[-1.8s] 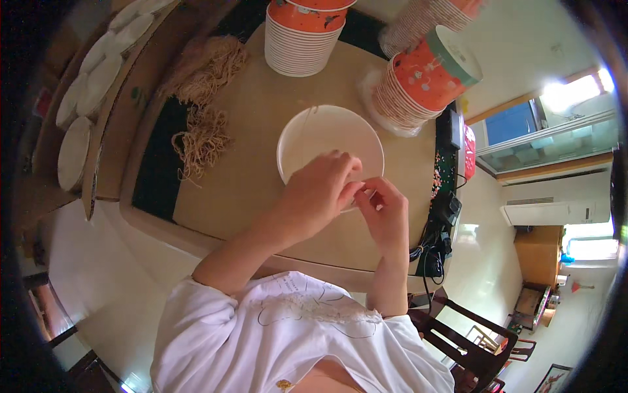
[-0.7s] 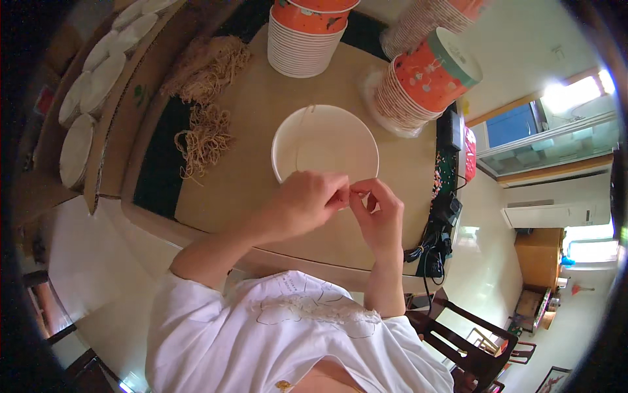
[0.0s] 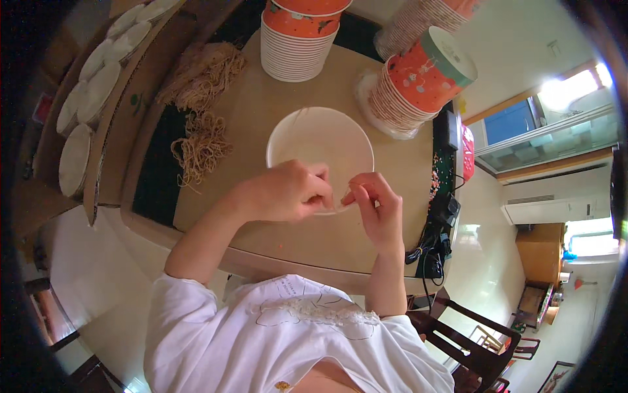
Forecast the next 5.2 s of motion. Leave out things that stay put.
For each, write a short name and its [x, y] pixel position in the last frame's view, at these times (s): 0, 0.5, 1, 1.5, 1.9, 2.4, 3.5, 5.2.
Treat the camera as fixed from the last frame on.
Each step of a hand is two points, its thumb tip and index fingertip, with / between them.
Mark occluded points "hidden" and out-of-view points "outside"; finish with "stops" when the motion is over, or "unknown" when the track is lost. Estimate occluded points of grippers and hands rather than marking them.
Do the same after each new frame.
piece of twine: [339, 204] [348, 194] [353, 195] [357, 191] [351, 193] [349, 189] [350, 185] [291, 161]
left hand: [319, 209]/[323, 211] [344, 202]/[336, 197] [350, 193]/[346, 191] [353, 192]/[353, 192] [347, 195]/[347, 192] [346, 189]/[346, 186] [347, 187]/[345, 174] [376, 183]/[369, 182]
right hand: [357, 187]/[354, 186] [357, 188]/[354, 188] [358, 198]/[361, 195] [356, 201]/[360, 192] [356, 198]/[359, 190] [352, 193]/[356, 190] [356, 189]/[356, 185] outside

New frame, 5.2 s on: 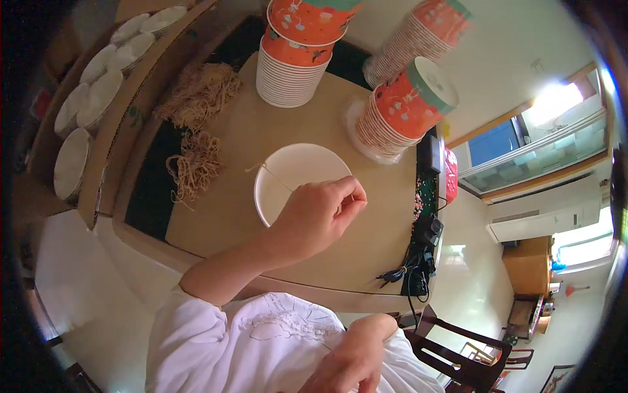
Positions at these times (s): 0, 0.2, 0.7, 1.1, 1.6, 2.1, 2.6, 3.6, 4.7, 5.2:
orange Halloween paper bucket: [302, 181] [301, 183] [303, 184] [302, 201] [341, 186] [471, 48] [424, 90] [404, 98] [391, 92] [391, 92]
orange Halloween paper bucket: [312, 18] [312, 18] [312, 18] [312, 18] [312, 18] [312, 18] [312, 18] [312, 18] [343, 119] [337, 196]
piece of twine: [285, 184] [284, 186] [267, 178] [351, 181] hidden hidden hidden hidden hidden hidden
left hand: [361, 205]/[355, 204] [363, 206]/[356, 205] [344, 201]/[365, 186] [283, 150]/[282, 147] [314, 130]/[317, 141] [453, 51]/[458, 18] [342, 144]/[354, 123] [296, 200]/[297, 190] [256, 109]/[286, 93] [288, 182]/[296, 173]
right hand: outside outside [359, 257]/[372, 238] [353, 181]/[349, 175] [391, 164]/[391, 154] [487, 86]/[504, 68] [489, 117]/[499, 102] [409, 82]/[418, 51] [434, 144]/[436, 125] [384, 216]/[390, 194]

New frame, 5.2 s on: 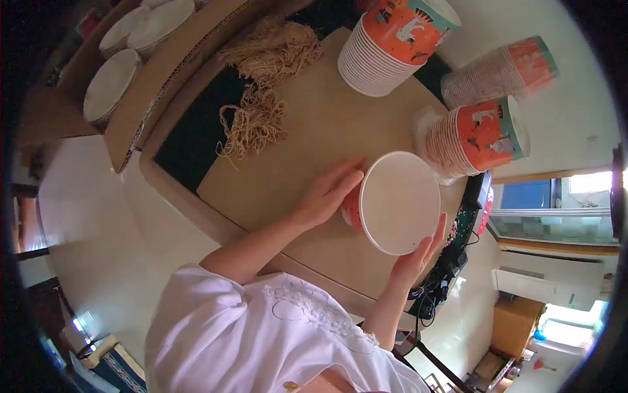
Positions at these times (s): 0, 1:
left hand: [356, 174]/[364, 166] [277, 103]/[273, 102]
right hand: [434, 239]/[441, 217] [451, 255]/[456, 246]

